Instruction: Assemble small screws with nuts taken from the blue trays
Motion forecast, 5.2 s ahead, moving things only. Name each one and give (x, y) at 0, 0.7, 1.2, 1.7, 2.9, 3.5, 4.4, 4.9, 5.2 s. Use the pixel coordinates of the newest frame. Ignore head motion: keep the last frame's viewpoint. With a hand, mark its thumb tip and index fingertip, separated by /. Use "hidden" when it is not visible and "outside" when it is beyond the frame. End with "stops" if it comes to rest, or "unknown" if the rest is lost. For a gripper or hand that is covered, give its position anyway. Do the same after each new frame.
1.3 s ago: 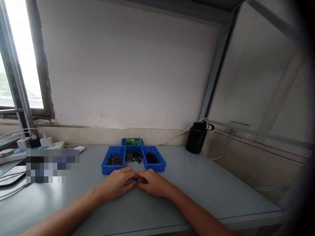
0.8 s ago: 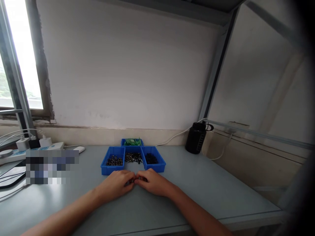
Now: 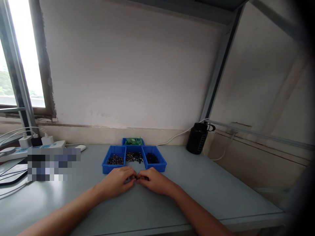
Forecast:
left hand: (134, 180)/(136, 181) (133, 181)/(132, 184) (132, 179)/(133, 179) (135, 183)/(137, 184) (134, 183)/(136, 183) (132, 181)/(131, 184) (134, 184)/(136, 185) (131, 182)/(130, 186) (132, 185)/(130, 190)

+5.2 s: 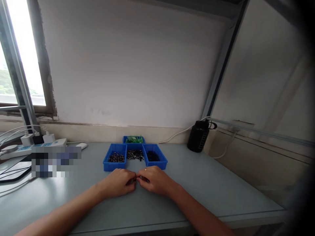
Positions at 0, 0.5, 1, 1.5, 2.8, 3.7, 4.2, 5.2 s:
left hand: (132, 182)/(130, 187) (136, 180)/(136, 180) (131, 178)/(132, 179) (131, 180)/(132, 183) (131, 175)/(133, 178) (130, 181)/(127, 185) (130, 189)/(124, 196) (132, 178)/(132, 180)
right hand: (140, 180)/(140, 182) (140, 181)/(140, 183) (139, 179)/(140, 182) (140, 178)/(141, 183) (139, 176)/(139, 181) (145, 153)/(144, 154) (138, 157)/(137, 159) (137, 176)/(133, 178)

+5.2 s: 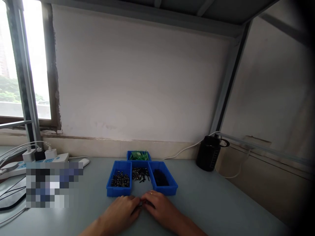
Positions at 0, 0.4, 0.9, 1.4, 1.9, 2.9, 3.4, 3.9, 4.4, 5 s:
left hand: (139, 208)/(138, 208) (139, 207)/(139, 211) (139, 209)/(139, 212) (139, 207)/(138, 212) (143, 207)/(142, 213) (142, 208)/(147, 213) (138, 209)/(140, 211) (144, 208)/(144, 213) (142, 206)/(143, 210) (140, 211)/(140, 216)
right hand: (145, 205)/(140, 206) (144, 207)/(142, 207) (146, 206)/(144, 208) (147, 210)/(147, 210) (150, 210)/(148, 210) (146, 208)/(145, 211) (146, 213)/(146, 209) (149, 208)/(151, 214) (149, 206)/(150, 211) (148, 209)/(149, 213)

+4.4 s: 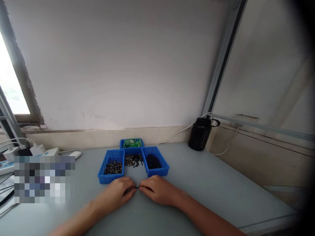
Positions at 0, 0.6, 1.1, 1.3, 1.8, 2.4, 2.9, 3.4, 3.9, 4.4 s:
left hand: (134, 189)/(135, 192) (132, 193)/(132, 197) (131, 190)/(133, 192) (135, 195)/(138, 195) (133, 194)/(131, 200) (134, 191)/(135, 194) (134, 191)/(136, 194) (134, 189)/(133, 193) (136, 191)/(136, 195) (134, 193)/(133, 196)
right hand: (141, 188)/(142, 193) (139, 191)/(141, 194) (140, 190)/(141, 192) (141, 193)/(142, 197) (139, 193)/(140, 195) (139, 190)/(140, 194) (140, 191)/(141, 192) (142, 187)/(141, 188) (141, 194)/(142, 195) (141, 198)/(144, 197)

